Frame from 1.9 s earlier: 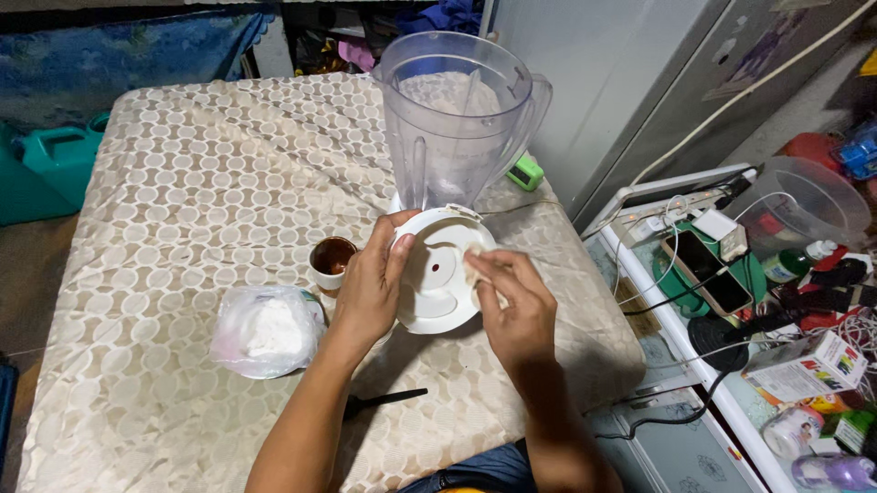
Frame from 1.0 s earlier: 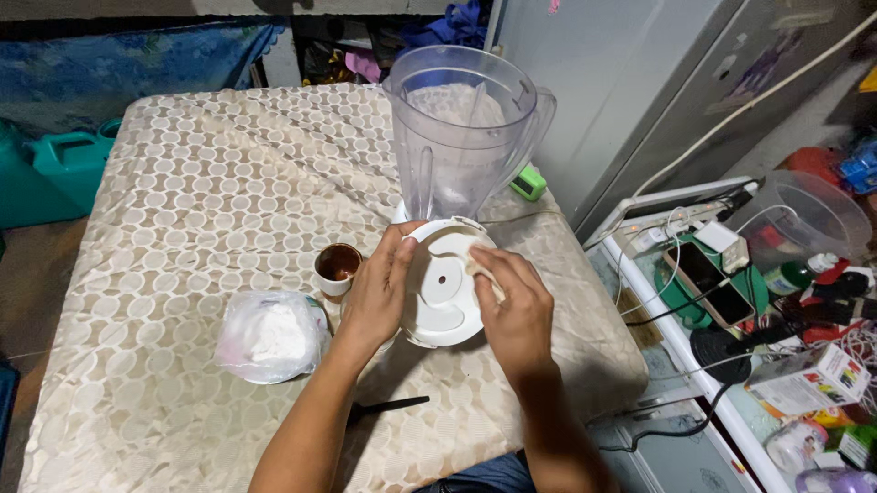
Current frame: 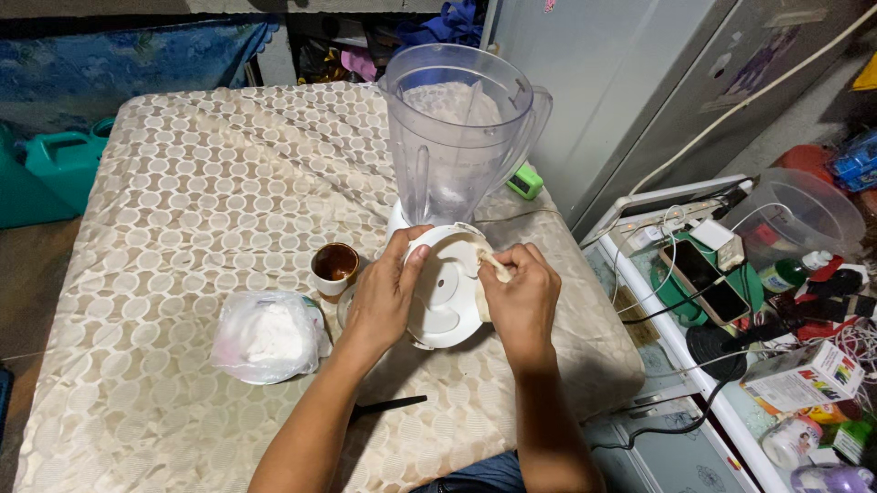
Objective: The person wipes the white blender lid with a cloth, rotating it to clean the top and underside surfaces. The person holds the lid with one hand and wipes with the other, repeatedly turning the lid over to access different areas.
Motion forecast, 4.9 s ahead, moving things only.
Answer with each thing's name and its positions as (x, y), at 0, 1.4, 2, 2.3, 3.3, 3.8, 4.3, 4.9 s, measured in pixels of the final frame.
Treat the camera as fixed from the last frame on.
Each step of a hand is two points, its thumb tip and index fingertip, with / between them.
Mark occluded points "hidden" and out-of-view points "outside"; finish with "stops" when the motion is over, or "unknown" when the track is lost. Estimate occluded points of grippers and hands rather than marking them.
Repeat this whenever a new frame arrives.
white round blender lid: (443, 285) (448, 282) (437, 261) (440, 263) (438, 262) (441, 268) stops
small cream cloth: (491, 275) (436, 302) (425, 322) (436, 325) (442, 315) (467, 303) (464, 305) (472, 287)
left hand: (421, 248)/(426, 232) (414, 241)/(428, 232) (399, 236)/(409, 216) (404, 236)/(413, 217) (407, 240)/(411, 220) (419, 241)/(421, 222) (415, 239)/(416, 222) (408, 236)/(412, 226)
right hand: (485, 264)/(497, 260) (429, 305)/(415, 289) (413, 334)/(409, 312) (434, 336)/(419, 313) (457, 322)/(434, 307) (483, 310)/(460, 292) (478, 314)/(458, 295) (488, 299)/(469, 280)

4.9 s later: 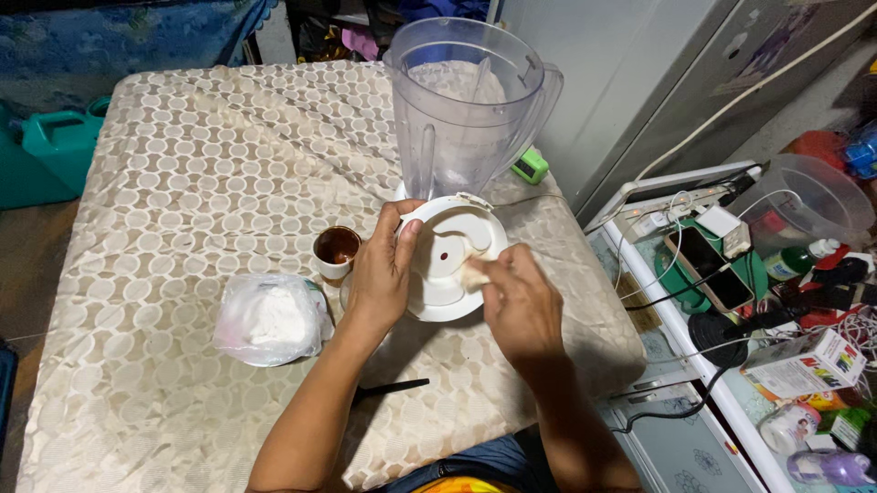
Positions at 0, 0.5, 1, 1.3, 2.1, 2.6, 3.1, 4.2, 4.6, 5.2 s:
white round blender lid: (447, 257) (444, 257) (445, 262) (444, 260) (446, 259) (460, 271) (452, 269) (457, 257) (460, 256) (496, 246)
small cream cloth: (477, 273) (490, 279) (474, 269) (495, 267) (479, 281) (440, 300) (474, 259) (432, 314) (489, 317) (530, 318)
left hand: (413, 220)/(417, 209) (412, 218)/(416, 208) (415, 219)/(418, 211) (411, 220)/(413, 211) (406, 217)/(415, 211) (420, 225)/(434, 223) (413, 220)/(428, 223) (424, 226)/(428, 213) (444, 244)/(439, 210) (501, 320)/(516, 266)
right hand: (493, 285)/(474, 265) (488, 281)/(479, 262) (476, 280)/(476, 265) (499, 269)/(496, 252) (495, 287)/(472, 261) (462, 300)/(420, 279) (494, 273)/(469, 237) (450, 328)/(418, 301) (498, 315)/(470, 292) (552, 281)/(533, 261)

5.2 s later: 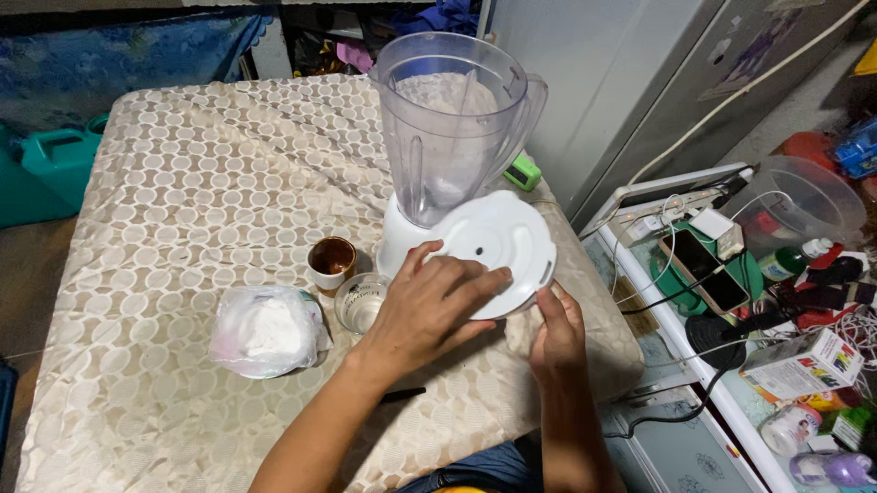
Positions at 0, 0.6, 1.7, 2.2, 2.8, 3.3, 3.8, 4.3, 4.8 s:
white round blender lid: (486, 255) (475, 273) (449, 272) (452, 272) (448, 273) (446, 278) (449, 290) (448, 283) (439, 281)
small cream cloth: (523, 326) (528, 337) (456, 305) (471, 305) (477, 305) (451, 271) (462, 270) (440, 316) (507, 287)
left hand: (492, 329)/(504, 274) (407, 237)/(413, 212) (397, 229)/(425, 217) (400, 228)/(427, 215) (397, 227)/(426, 216) (415, 240)/(439, 225) (424, 244)/(447, 234) (418, 240)/(440, 228) (402, 232)/(427, 223)
right hand: (544, 288)/(525, 269) (548, 293)/(522, 277) (458, 317)/(433, 286) (473, 316)/(448, 296) (476, 317)/(459, 290) (448, 283)/(437, 257) (446, 268)/(458, 253) (436, 327)/(429, 298) (498, 286)/(502, 270)

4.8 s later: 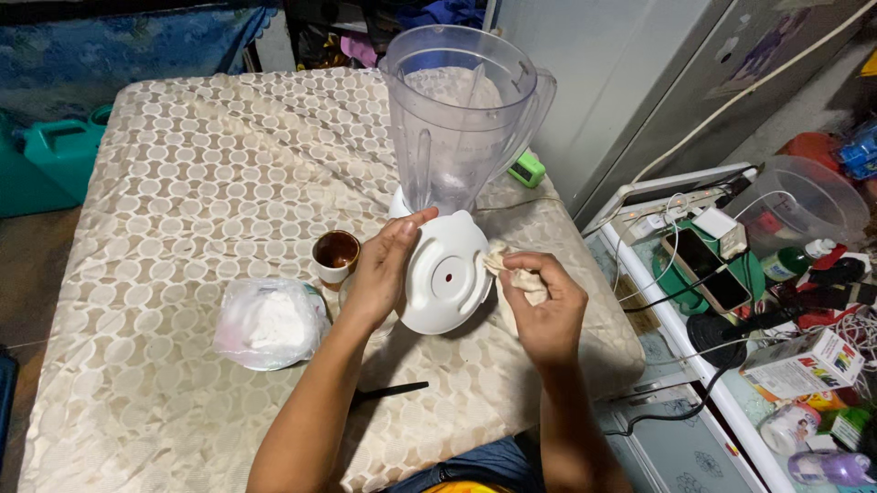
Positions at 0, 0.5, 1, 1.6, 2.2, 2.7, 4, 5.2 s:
white round blender lid: (445, 274) (435, 271) (435, 274) (436, 279) (438, 279) (441, 280) (441, 281) (421, 265)
small cream cloth: (514, 281) (476, 300) (492, 287) (477, 256) (468, 262) (474, 268) (448, 252) (490, 283)
left hand: (409, 224)/(434, 216) (389, 218)/(418, 210) (393, 220)/(421, 211) (397, 220)/(436, 218) (398, 221)/(436, 220) (409, 225)/(441, 222) (377, 220)/(445, 224) (373, 210)/(396, 203)
right hand: (504, 279)/(509, 264) (473, 311)/(462, 290) (479, 281)/(474, 261) (470, 253)/(457, 226) (467, 270)/(449, 244) (481, 278)/(455, 248) (466, 274)/(429, 251) (481, 277)/(477, 258)

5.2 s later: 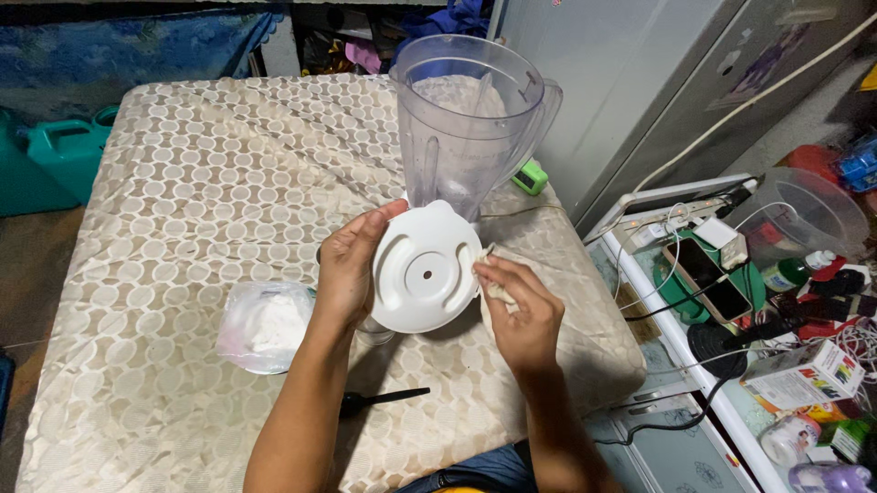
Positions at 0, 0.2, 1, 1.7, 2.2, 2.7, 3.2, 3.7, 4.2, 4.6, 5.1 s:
white round blender lid: (425, 270) (420, 264) (424, 250) (435, 255) (427, 255) (425, 258) (422, 256) (424, 261) stops
small cream cloth: (493, 289) (489, 300) (413, 324) (405, 328) (462, 314) (490, 294) (492, 285) (498, 288) stops
left hand: (378, 215)/(401, 208) (367, 209)/(390, 201) (357, 208)/(380, 195) (369, 209)/(396, 199) (358, 208)/(386, 196) (360, 208)/(386, 197) (357, 211)/(381, 196) (361, 210)/(387, 200) (366, 213)/(390, 203) (357, 211)/(384, 201) (365, 213)/(390, 207)
right hand: (485, 283)/(481, 264) (476, 301)/(471, 283) (424, 351)/(403, 326) (422, 348)/(393, 325) (450, 312)/(447, 300) (483, 283)/(482, 266) (484, 266)/(487, 243) (490, 268)/(495, 247) (490, 273)/(500, 245) (488, 273)/(496, 247) (489, 273)/(503, 241)

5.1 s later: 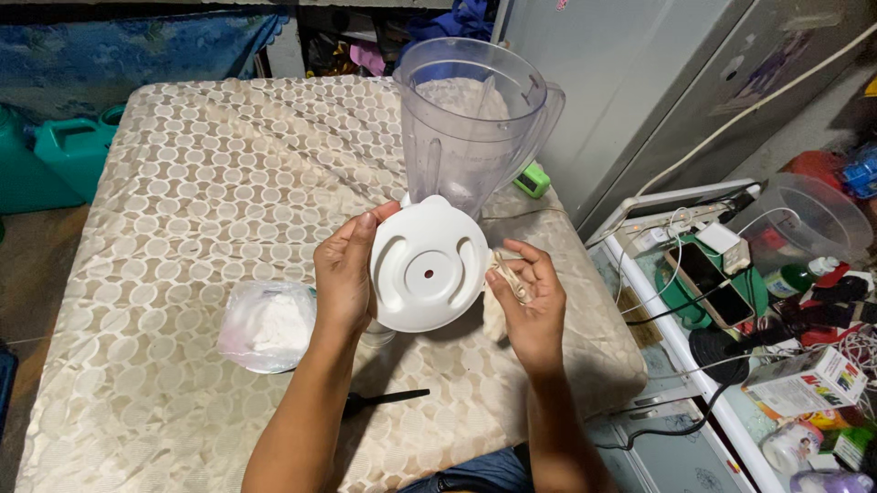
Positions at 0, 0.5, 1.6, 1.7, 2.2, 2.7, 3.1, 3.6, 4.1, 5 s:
white round blender lid: (428, 267) (433, 276) (419, 264) (416, 260) (414, 252) (412, 242) stops
small cream cloth: (503, 290) (507, 277) (502, 264) (501, 258) (476, 228) (475, 221) (480, 226) (478, 224) (483, 232) (487, 228)
left hand: (367, 215)/(392, 209) (380, 220)/(406, 215) (360, 213)/(384, 206) (355, 210)/(379, 202) (403, 234)/(387, 215) (397, 218)/(392, 197) stops
right hand: (490, 277)/(505, 244) (492, 255)/(497, 241) (477, 243)/(487, 233) (470, 252)/(480, 242) (447, 232)/(448, 216) (444, 213)/(450, 204) (448, 219)/(455, 207) (449, 217)/(453, 205) (455, 218)/(463, 204) (461, 216)/(465, 204)

